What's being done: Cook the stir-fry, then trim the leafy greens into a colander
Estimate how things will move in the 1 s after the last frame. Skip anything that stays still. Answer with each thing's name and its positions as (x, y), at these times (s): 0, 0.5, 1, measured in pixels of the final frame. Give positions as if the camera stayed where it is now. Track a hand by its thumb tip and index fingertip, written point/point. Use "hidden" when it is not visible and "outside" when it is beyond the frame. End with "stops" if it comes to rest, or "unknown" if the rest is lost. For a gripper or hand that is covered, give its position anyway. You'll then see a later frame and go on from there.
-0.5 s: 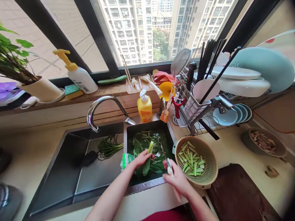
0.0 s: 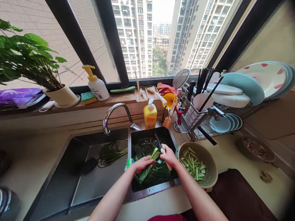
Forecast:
white-handled kitchen scissors: (162, 148) (166, 152) (168, 152)

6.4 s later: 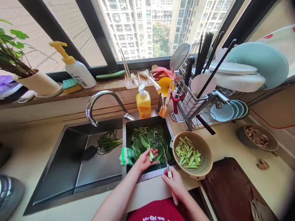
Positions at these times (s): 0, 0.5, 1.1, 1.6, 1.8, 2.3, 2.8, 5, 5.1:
white-handled kitchen scissors: (169, 171) (155, 160) (157, 157) (162, 157) (164, 157) (167, 171) (183, 182) (199, 194) (199, 193)
leafy green stalk bunch: (148, 149) (140, 151) (141, 153) (144, 158) (147, 156) (146, 150) (182, 163) hidden hidden
left hand: (151, 149)/(153, 151) (146, 154)/(150, 153) (147, 158)/(152, 158) (146, 159)/(145, 159) (146, 160)/(144, 162) (149, 155)/(148, 157) (184, 173)/(176, 173) (160, 152)/(159, 153) (160, 153)/(158, 154)
right hand: (163, 176)/(165, 175) (147, 160)/(148, 158) (150, 158)/(152, 159) unknown

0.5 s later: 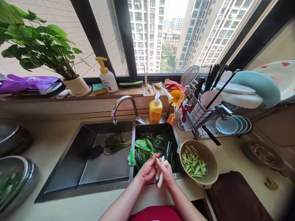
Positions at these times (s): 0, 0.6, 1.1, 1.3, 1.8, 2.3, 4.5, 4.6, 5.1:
white-handled kitchen scissors: (164, 161) (166, 159) (171, 159) (173, 159) (175, 174) (190, 185) (206, 200) (205, 199) (179, 175)
leafy green stalk bunch: (150, 152) (151, 154) (154, 159) (156, 157) (156, 151) (191, 165) hidden hidden hidden
left hand: (156, 156)/(159, 155) (157, 159)/(161, 160) (156, 160)/(155, 160) (154, 162)/(153, 164) (159, 155)/(158, 159) (193, 173)/(185, 174) (164, 159)/(163, 160) (165, 159)/(163, 160) (164, 162)/(162, 160)

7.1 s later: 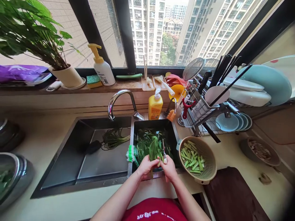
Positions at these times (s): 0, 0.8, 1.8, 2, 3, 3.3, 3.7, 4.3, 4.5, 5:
white-handled kitchen scissors: (165, 159) (165, 161) (161, 167) (162, 166) (168, 161) (171, 162) (178, 161) (187, 161) (192, 162) hidden
leafy green stalk bunch: (155, 150) (154, 154) hidden hidden (146, 151) (151, 151) (151, 157) (168, 163) (175, 166) (183, 154)
left hand: (160, 160)/(159, 157) (159, 164)/(158, 163) unknown
right hand: (158, 160)/(160, 159) (158, 161)/(159, 160) (152, 174)/(153, 176) (153, 168)/(155, 170) (161, 165)/(163, 163) (163, 159)/(164, 158) (170, 156)/(171, 156) (177, 158)/(179, 158) (181, 159)/(184, 159) unknown

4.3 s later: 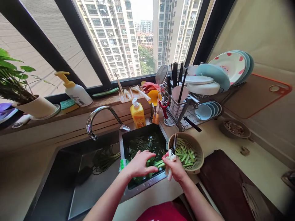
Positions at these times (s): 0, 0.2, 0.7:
leafy green stalk bunch: (156, 165) (163, 165) (170, 152)
left hand: (155, 169)/(156, 156) (163, 174)/(164, 164) (170, 156)/(170, 157)

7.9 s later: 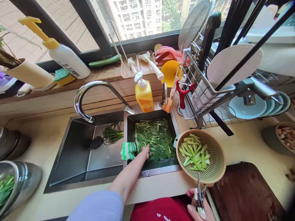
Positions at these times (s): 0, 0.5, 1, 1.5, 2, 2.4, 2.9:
white-handled kitchen scissors: (200, 200) (195, 197) (198, 197) (181, 185) (162, 152) (163, 155) (167, 162)
leafy green stalk bunch: hidden (144, 142) (151, 152) (150, 147) (150, 152) stops
right hand: (190, 205)/(189, 193) (187, 201)/(187, 189) (189, 202)/(189, 190) (174, 189)/(173, 182) (157, 156)/(155, 146) (159, 158)/(160, 151) (160, 166)/(162, 159)

